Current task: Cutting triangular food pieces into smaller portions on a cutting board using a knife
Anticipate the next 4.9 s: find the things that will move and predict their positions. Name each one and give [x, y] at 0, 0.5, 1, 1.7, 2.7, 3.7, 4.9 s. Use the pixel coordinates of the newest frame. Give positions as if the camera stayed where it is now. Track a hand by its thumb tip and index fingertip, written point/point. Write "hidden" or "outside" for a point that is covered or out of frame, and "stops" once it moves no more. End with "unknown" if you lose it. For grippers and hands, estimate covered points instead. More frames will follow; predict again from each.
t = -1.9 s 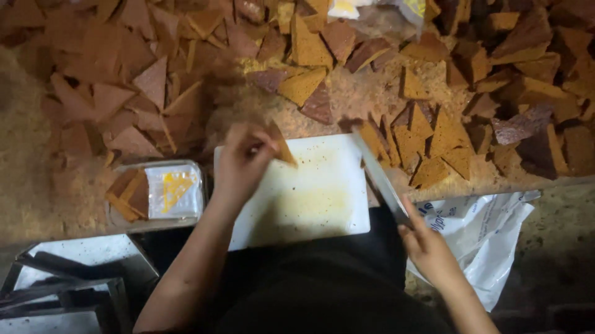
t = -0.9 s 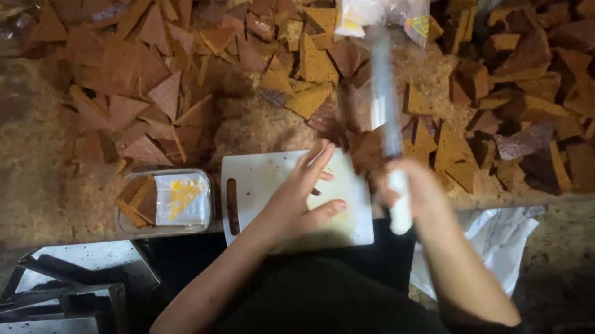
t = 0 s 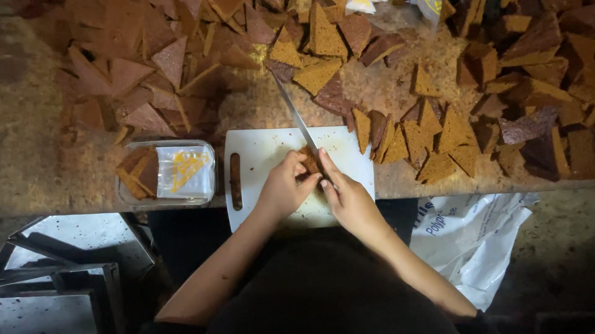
white-handled knife: [305, 135] [331, 191] [370, 167] [424, 136] [433, 139] [339, 175] [410, 147]
brown cake triangle: [310, 161] [310, 164] [297, 148] hidden hidden hidden hidden
brown cake triangle: hidden hidden hidden hidden [348, 154] [314, 161] hidden
left hand: [318, 178]/[304, 161] [316, 177]/[305, 163] [290, 150]/[304, 140] outside [357, 138]/[347, 147] [317, 167]/[311, 155] [448, 9]/[438, 0]
right hand: [325, 184]/[320, 147] [351, 240]/[346, 206] [381, 218]/[383, 184] [419, 180]/[433, 153] [428, 173]/[444, 144] [366, 226]/[355, 192] [414, 189]/[422, 165]

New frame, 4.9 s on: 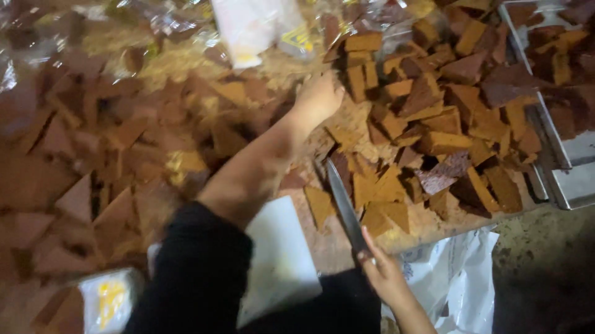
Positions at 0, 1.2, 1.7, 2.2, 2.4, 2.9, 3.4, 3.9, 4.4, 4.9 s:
white-handled knife: [347, 213] [330, 284] [321, 288] outside outside outside outside outside outside outside
brown cake triangle: hidden [193, 185] [235, 263] [253, 271] [248, 270] [252, 271] hidden hidden hidden hidden
brown cake triangle: hidden [244, 217] [244, 217] [244, 217] [244, 217] [244, 217] [241, 226] [272, 255] [283, 258] [282, 261]
left hand: [341, 87]/[332, 79] [206, 214]/[214, 167] [250, 284]/[233, 236] [256, 280]/[245, 257] [257, 281]/[243, 266] [253, 282]/[245, 264] [201, 237]/[209, 214] [276, 282]/[269, 251] [279, 273]/[271, 255] [273, 279]/[278, 264]
right hand: [360, 256]/[363, 229] [363, 253]/[374, 220] [363, 252]/[368, 222] [294, 312]/[284, 280] [278, 309]/[259, 277] outside/[311, 302] [364, 299]/[372, 261] [314, 308]/[313, 270] [290, 299]/[282, 264] [321, 324]/[316, 287]

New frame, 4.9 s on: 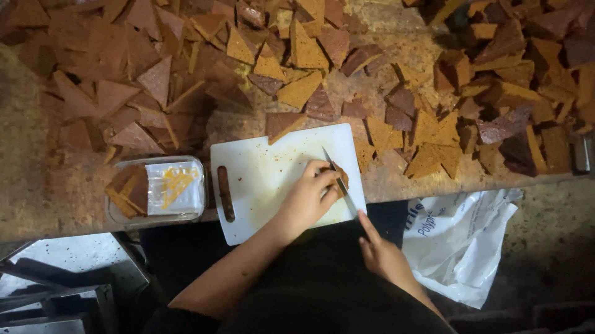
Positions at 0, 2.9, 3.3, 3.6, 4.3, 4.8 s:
white-handled knife: [346, 193] [376, 137] [376, 137] [376, 137] [354, 175] [296, 178]
brown cake triangle: hidden hidden [477, 46] [335, 159] [312, 188] [310, 185]
right hand: [362, 243]/[361, 211] [493, 60]/[528, 43] [462, 58]/[489, 38] [336, 168]/[349, 141] [368, 204]/[369, 192] [341, 207]/[321, 182]

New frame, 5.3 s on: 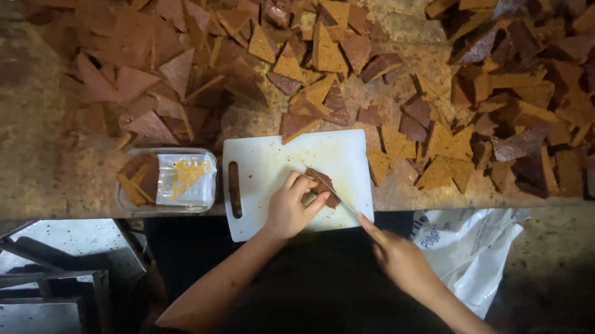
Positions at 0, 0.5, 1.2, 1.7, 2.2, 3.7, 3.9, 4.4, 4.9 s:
white-handled knife: [344, 204] [409, 183] [436, 152] [538, 13] outside [314, 182] [327, 202] [407, 169] outside
brown cake triangle: [323, 186] [330, 134] hidden hidden hidden hidden hidden hidden hidden
brown cake triangle: hidden hidden hidden hidden outside [308, 184] [308, 184] [314, 89] hidden
left hand: [327, 195]/[315, 189] [324, 167]/[322, 133] [219, 216]/[224, 207] unknown
right hand: [375, 247]/[359, 213] [408, 227]/[409, 193] [407, 198]/[412, 168] [475, 63]/[490, 57] [474, 15]/[487, 12] [348, 232]/[331, 199] [362, 248]/[338, 211] [407, 219]/[415, 185] [460, 48]/outside

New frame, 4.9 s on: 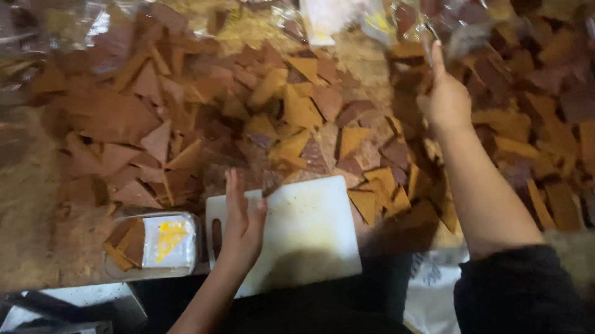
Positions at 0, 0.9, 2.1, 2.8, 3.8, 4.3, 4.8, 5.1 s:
white-handled knife: [430, 37] [339, 179] [306, 240] [382, 98] stops
brown cake triangle: [423, 85] [303, 228] [287, 232] [295, 221] stops
dark cake scraps: hidden hidden hidden hidden [239, 48] [420, 112] [508, 314] hidden
left hand: [261, 203]/[233, 171] [299, 250]/[290, 219] [285, 247]/[270, 234] [268, 227]/[251, 201] [264, 226]/[261, 204] stops
right hand: [425, 99]/[439, 44] [315, 234]/[331, 195] [331, 286]/[312, 257] [282, 99]/[285, 68] [244, 49]/[243, 35] [452, 120]/[439, 99] [509, 315]/[520, 325] [483, 281]/[470, 278]

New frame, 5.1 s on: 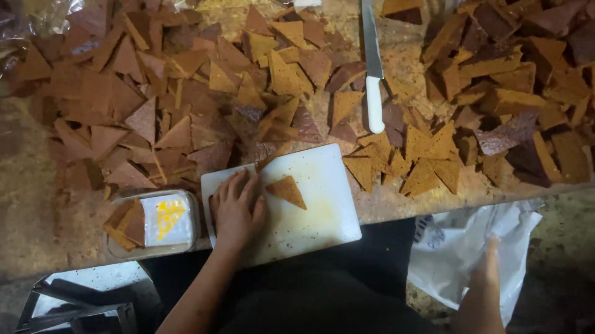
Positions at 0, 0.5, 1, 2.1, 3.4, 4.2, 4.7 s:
white-handled knife: [373, 60] [373, 60] [373, 60] [373, 60] [345, 89] [289, 210] [297, 215]
white plastic bag: [465, 255] [458, 262] [362, 300] stops
brown cake triangle: [270, 153] [270, 153] [293, 129] [279, 140] stops
brown cake triangle: hidden hidden hidden [425, 73] [270, 222] [274, 214] [272, 219]
left hand: [260, 199]/[256, 175] [252, 177]/[218, 151] [290, 145]/[273, 107] [169, 250]/[157, 255] [273, 233]/[271, 210] [279, 225]/[269, 211] [271, 229]/[272, 204]
right hand: [486, 240]/[473, 238] [458, 213]/[456, 230] [345, 141]/[344, 129] [405, 81]/[430, 61] [352, 140]/[356, 117] [327, 265]/[316, 239] [337, 273]/[325, 240]

